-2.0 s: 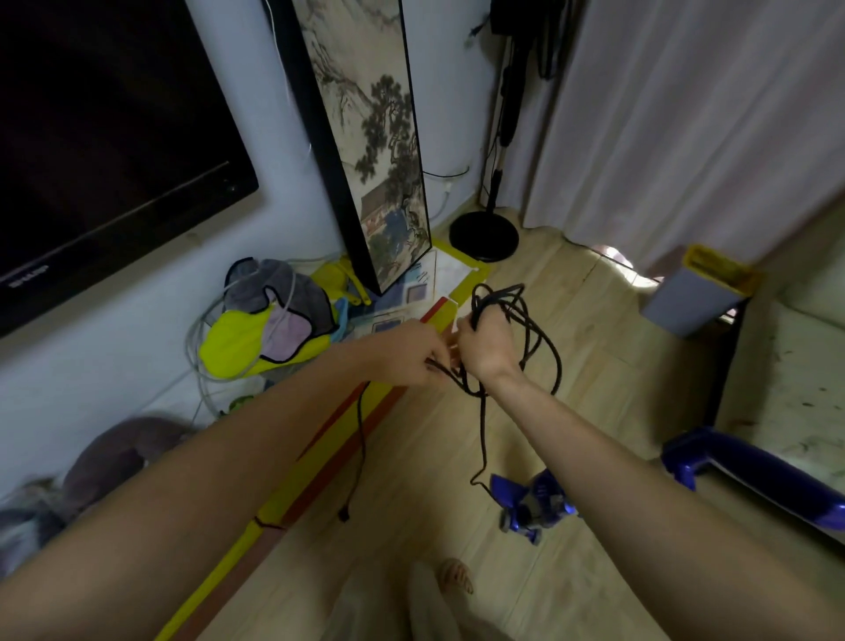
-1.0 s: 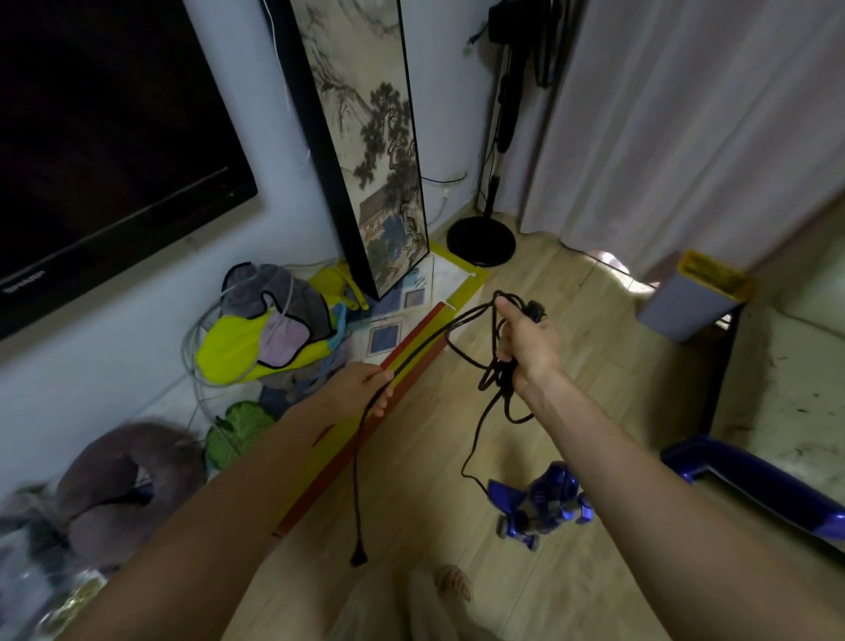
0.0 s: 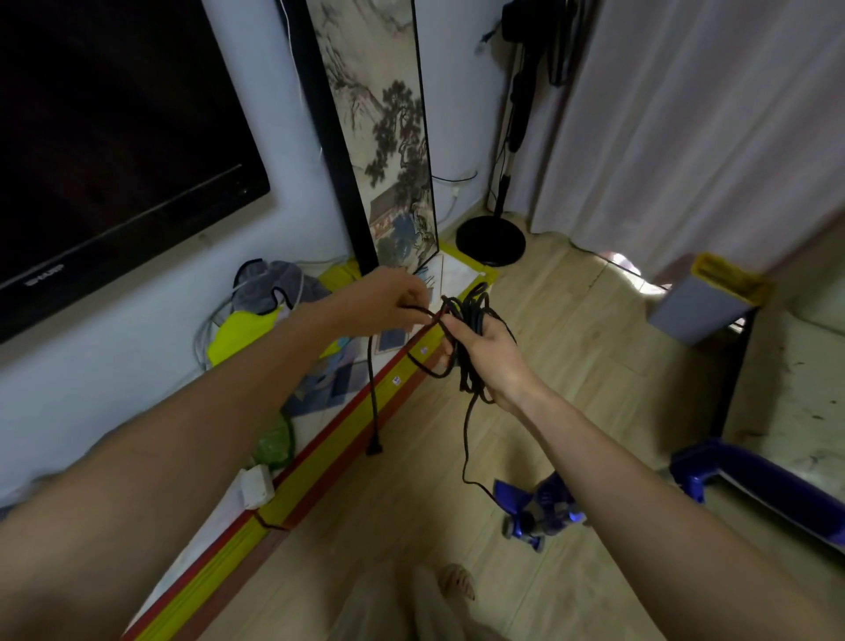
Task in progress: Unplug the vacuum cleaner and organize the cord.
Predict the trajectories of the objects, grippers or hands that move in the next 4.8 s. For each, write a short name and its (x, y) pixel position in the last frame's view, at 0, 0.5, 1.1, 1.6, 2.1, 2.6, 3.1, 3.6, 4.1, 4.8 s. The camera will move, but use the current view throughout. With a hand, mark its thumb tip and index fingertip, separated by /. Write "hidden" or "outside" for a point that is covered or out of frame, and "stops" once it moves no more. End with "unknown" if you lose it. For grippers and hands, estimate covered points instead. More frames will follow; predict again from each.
black power cord: (465, 341) (521, 391) (522, 378) (538, 489) (570, 529) (608, 577) (575, 506) (561, 482) (615, 516) (681, 527)
left hand: (428, 316)/(417, 316) (394, 341)/(398, 350) (478, 324)/(469, 335) (514, 459)/(591, 454) (604, 517)/(615, 522) (666, 569)/(645, 567) (645, 457)/(601, 488) (622, 457)/(582, 474) (671, 485)/(620, 495) (711, 483)/(717, 474)
right hand: (444, 315)/(439, 342) (496, 357)/(489, 370) (518, 351)/(540, 370) (544, 467)/(554, 467) (592, 520)/(604, 516) (644, 583)/(657, 573) (673, 510)/(689, 515) (693, 487)/(688, 493) (656, 517)/(664, 506) (742, 508)/(720, 497)

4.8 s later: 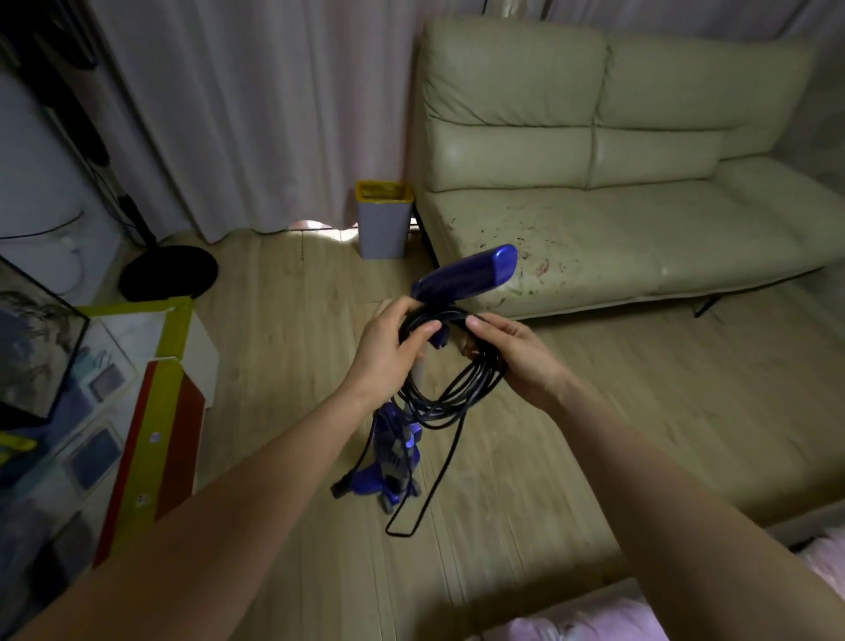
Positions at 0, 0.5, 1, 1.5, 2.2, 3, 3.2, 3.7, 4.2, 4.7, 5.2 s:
black power cord: (446, 377) (439, 361) (425, 354) (430, 376) (461, 382) (502, 470) (520, 481) (499, 460) (348, 293) (343, 196) (328, 117)
blue stick vacuum cleaner: (407, 403) (407, 403) (407, 403) (407, 403) (430, 415) (483, 414) (519, 405) (483, 391) (350, 251) (329, 168) (306, 105)
left hand: (435, 323)/(434, 313) (422, 314)/(418, 301) (412, 302)/(408, 298) (422, 349)/(415, 320) (437, 319)/(453, 340) (502, 358)/(523, 380) (525, 372)/(530, 383) (499, 368)/(490, 377) (360, 234)/(360, 248) (334, 151)/(334, 147) (304, 92)/(302, 82)
right hand: (463, 323)/(452, 330) (445, 303)/(434, 310) (434, 304)/(431, 304) (440, 347)/(450, 312) (449, 288)/(466, 298) (525, 412)/(537, 403) (554, 430)/(560, 419) (519, 418)/(515, 406) (366, 260)/(363, 264) (349, 173)/(348, 177) (318, 95)/(322, 101)

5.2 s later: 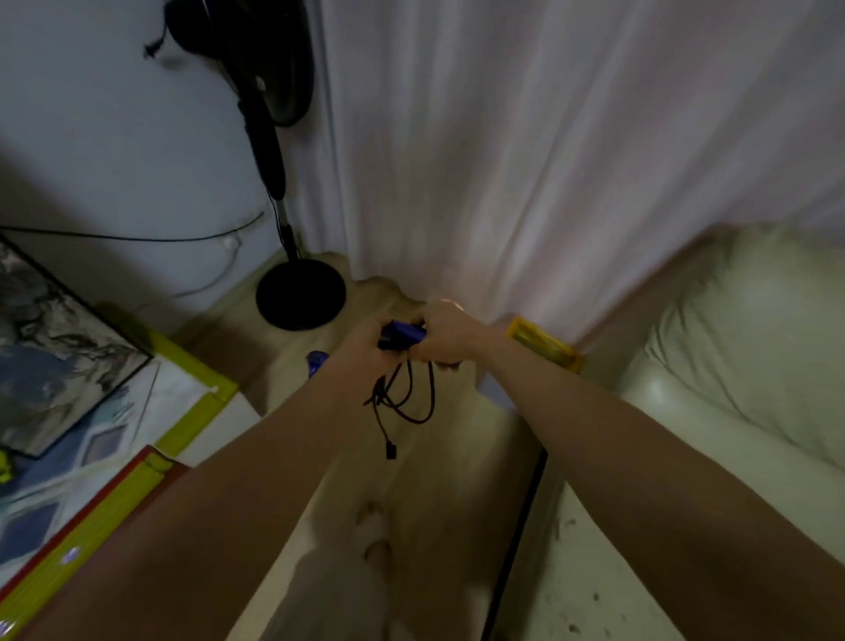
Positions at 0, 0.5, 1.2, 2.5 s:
black power cord: (399, 391) (389, 275) (293, 226) (90, 92)
blue stick vacuum cleaner: (393, 338) (371, 241) (265, 217) (111, 128)
left hand: (394, 331)/(396, 320) (374, 221)/(376, 224) (261, 180)/(269, 189) (33, 45)/(48, 55)
right hand: (400, 357)/(416, 351) (384, 238)/(391, 233) (270, 185)/(273, 189) (37, 46)/(53, 55)

